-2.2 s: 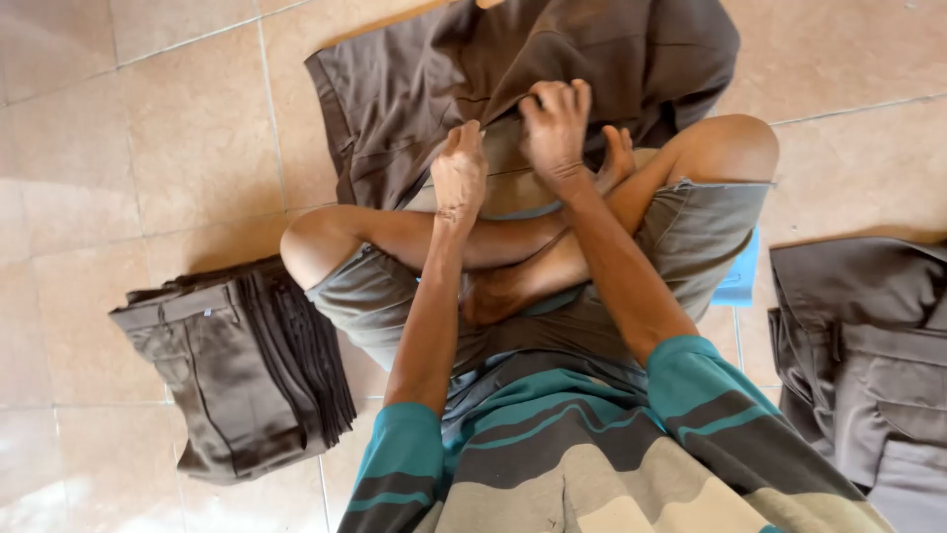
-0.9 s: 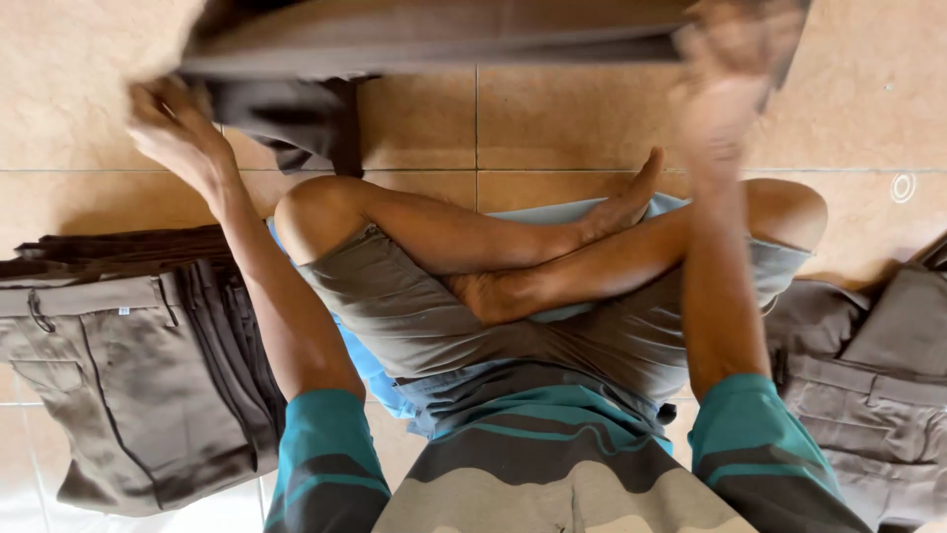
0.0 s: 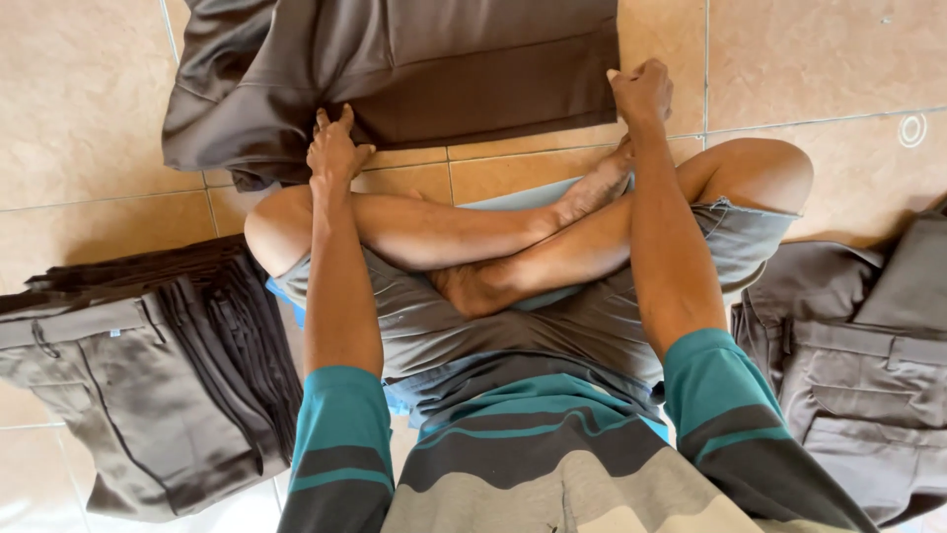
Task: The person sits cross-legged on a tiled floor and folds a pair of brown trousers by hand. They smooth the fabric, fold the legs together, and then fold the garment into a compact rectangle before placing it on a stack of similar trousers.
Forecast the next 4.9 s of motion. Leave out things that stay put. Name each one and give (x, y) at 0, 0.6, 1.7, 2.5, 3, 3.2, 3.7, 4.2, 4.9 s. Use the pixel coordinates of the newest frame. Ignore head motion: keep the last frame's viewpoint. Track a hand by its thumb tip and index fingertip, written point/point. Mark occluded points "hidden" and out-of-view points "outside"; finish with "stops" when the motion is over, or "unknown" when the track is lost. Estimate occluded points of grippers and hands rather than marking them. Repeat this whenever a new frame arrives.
brown trousers: (407, 71) (402, 95) (412, 103) (415, 102) (412, 95) (412, 95) (371, 89) (436, 66) (475, 60)
left hand: (373, 149)/(347, 106) (409, 141)/(413, 135) (407, 147)/(416, 148) (409, 148)/(421, 137) (431, 158)/(437, 142) (439, 154)/(444, 144) (460, 150)/(464, 139) (464, 169)/(467, 142) (454, 152)/(451, 136)
right hand: (615, 72)/(632, 83) (631, 62)/(634, 73) (616, 77)/(645, 83) (613, 54)/(630, 74) (635, 46)/(653, 54) (615, 14)/(620, 8) (502, 74)/(530, 72) (653, 53)/(668, 41) (613, 77)/(621, 61)

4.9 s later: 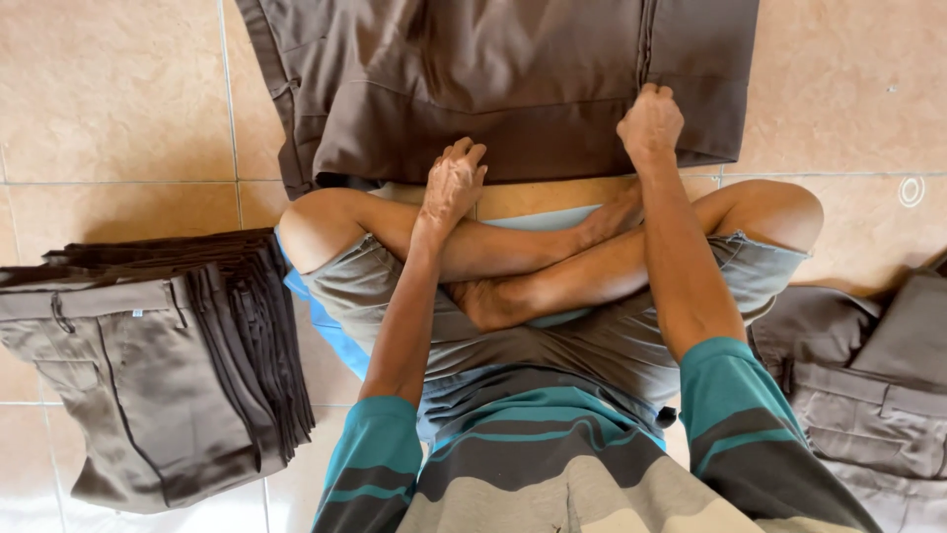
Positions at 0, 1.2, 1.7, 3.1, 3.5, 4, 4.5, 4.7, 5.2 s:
brown trousers: (511, 86) (477, 91) (481, 94) (499, 93) (492, 88) (446, 98) (433, 84) (470, 74) (492, 88)
left hand: (482, 169)/(481, 153) (416, 135)/(410, 136) (427, 135)/(399, 117) (498, 136)/(489, 140) (498, 144)/(486, 110) (553, 193)/(542, 145) (529, 147)/(519, 161) (504, 171)/(506, 176) (405, 123)/(392, 123)
right hand: (637, 115)/(646, 102) (700, 115)/(728, 87) (569, 128)/(594, 96) (694, 93)/(708, 104) (704, 80)/(730, 78) outside (536, 104)/(554, 108) (567, 91)/(589, 85) (595, 102)/(605, 107)

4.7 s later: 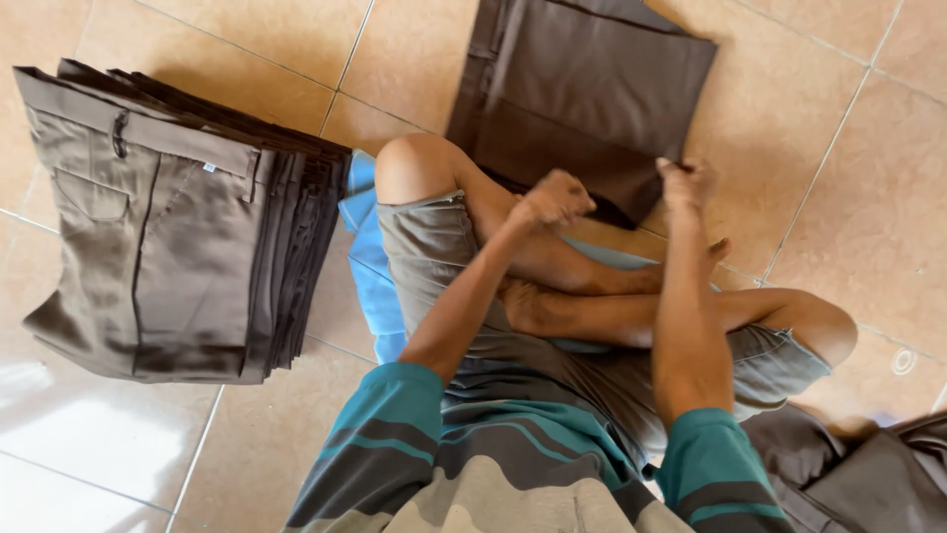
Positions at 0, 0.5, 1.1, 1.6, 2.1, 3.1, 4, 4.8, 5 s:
brown trousers: (580, 104) (603, 125) (599, 140) (629, 142) (611, 61) (594, 111) (647, 116) (635, 134) (621, 134)
left hand: (590, 202)/(588, 207) (515, 120)/(501, 114) (522, 118)/(501, 122) (643, 106)/(647, 88) (712, 133)/(732, 132) (575, 199)/(572, 185) (525, 150)/(526, 135) (543, 173)/(525, 125) (510, 130)/(508, 90)
right hand: (660, 157)/(680, 160) (683, 177)/(687, 186) (672, 180)/(689, 192) (683, 142)/(704, 137) (751, 79)/(745, 57) (621, 181)/(628, 195) (660, 187)/(677, 182) (613, 197)/(661, 169) (664, 179)/(666, 182)

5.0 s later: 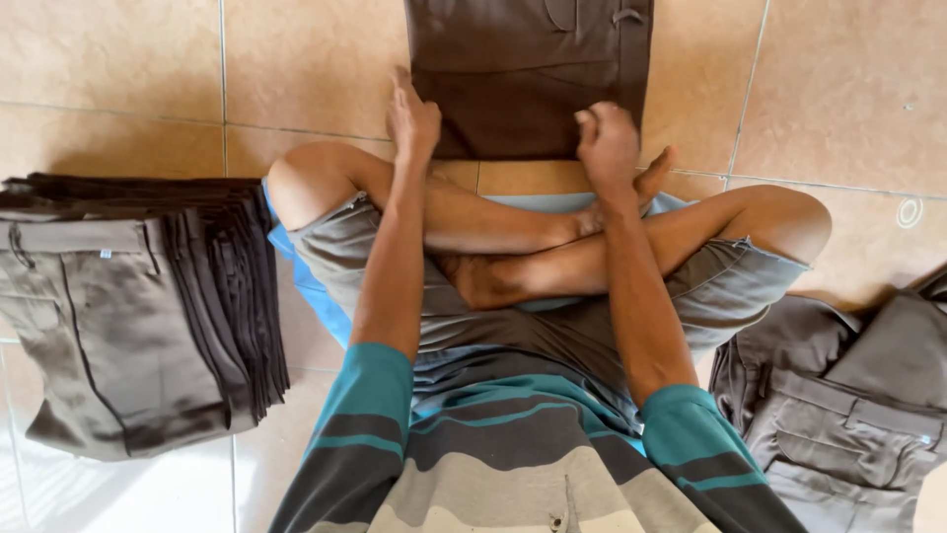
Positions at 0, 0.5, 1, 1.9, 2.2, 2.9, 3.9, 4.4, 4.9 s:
brown trousers: (528, 77) (517, 97) (520, 99) (533, 67) (530, 71) (531, 80) (530, 109) (531, 105) (534, 86)
left hand: (418, 109)/(401, 67) (431, 109)/(407, 79) (434, 109)/(406, 77) (438, 111)/(411, 79) (438, 111)/(409, 79) (438, 100)/(429, 63) (436, 75)/(399, 48) (439, 73)/(404, 51) (448, 79)/(409, 74)
right hand: (585, 112)/(589, 114) (611, 113)/(627, 124) (615, 118)/(624, 129) (624, 91)/(629, 85) (623, 93)/(633, 96) (627, 95)/(634, 104) (630, 87)/(638, 113) (629, 83)/(637, 113) (615, 86)/(640, 98)

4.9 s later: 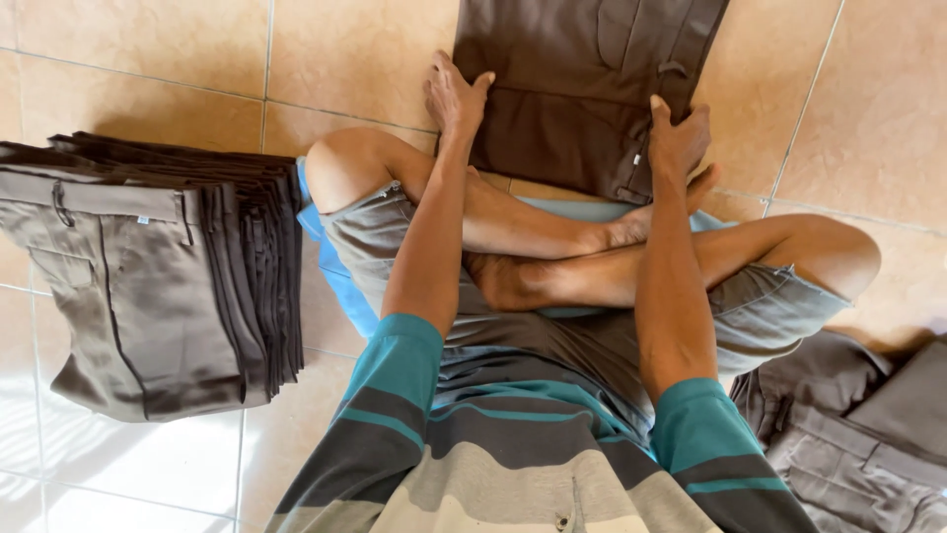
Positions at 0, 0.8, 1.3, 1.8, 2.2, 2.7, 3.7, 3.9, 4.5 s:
brown trousers: (577, 89) (558, 88) (86, 341) outside (97, 336) (170, 297) stops
brown trousers: (866, 466) (866, 466) (866, 466) (866, 466) (866, 466) (866, 466) (866, 466) (866, 466) outside
left hand: (488, 74)/(450, 66) (480, 79)/(452, 50) (145, 273)/(120, 298) outside (181, 380)/(183, 375) (232, 280)/(159, 303) (862, 387)/(929, 370) (840, 451)/(929, 455) (767, 429)/(769, 423)
right hand: (659, 96)/(683, 111) (677, 56)/(701, 74) (364, 17)/outside (61, 227)/outside (186, 222)/(146, 201) (354, 133)/(356, 95) (816, 465)/outside (815, 458)/outside (792, 452)/(814, 476)

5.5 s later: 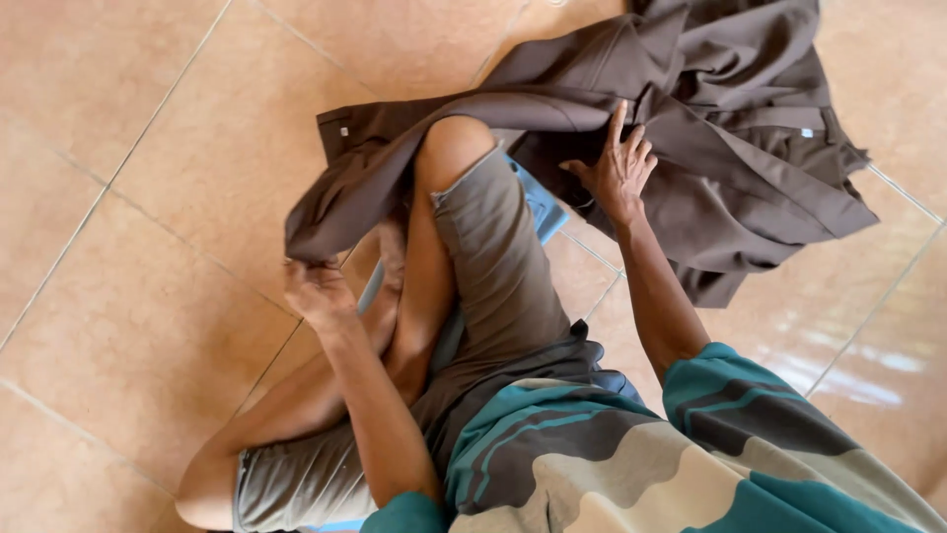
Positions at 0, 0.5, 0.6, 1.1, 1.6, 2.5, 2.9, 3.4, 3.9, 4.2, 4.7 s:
brown trousers: (481, 118) (403, 158) (393, 161) (408, 145) (407, 145) (270, 218) (238, 286) (153, 378) (246, 316) (279, 276) (267, 281)
brown trousers: (755, 185) (716, 175) (699, 183) (708, 186) (659, 131) (446, 155) stops
left hand: (293, 253)/(290, 245) (298, 305)/(296, 305) (297, 312)/(295, 311) (335, 294)/(330, 298) (324, 291)/(318, 279) (240, 374)/(254, 356) (230, 361)/(233, 359) outside (89, 428)/(87, 393) (295, 311)/(239, 318) (282, 348)/(246, 319)
right hand: (564, 171)/(624, 107) (554, 127)/(553, 116) (528, 129)/(528, 115) (570, 137)/(646, 97) (520, 132)/(527, 119) (306, 255)/(297, 241) (254, 363)/(252, 359) (300, 221)/(308, 165) (321, 336)/(306, 322) (347, 283)/(348, 266) (399, 155)/(417, 113)

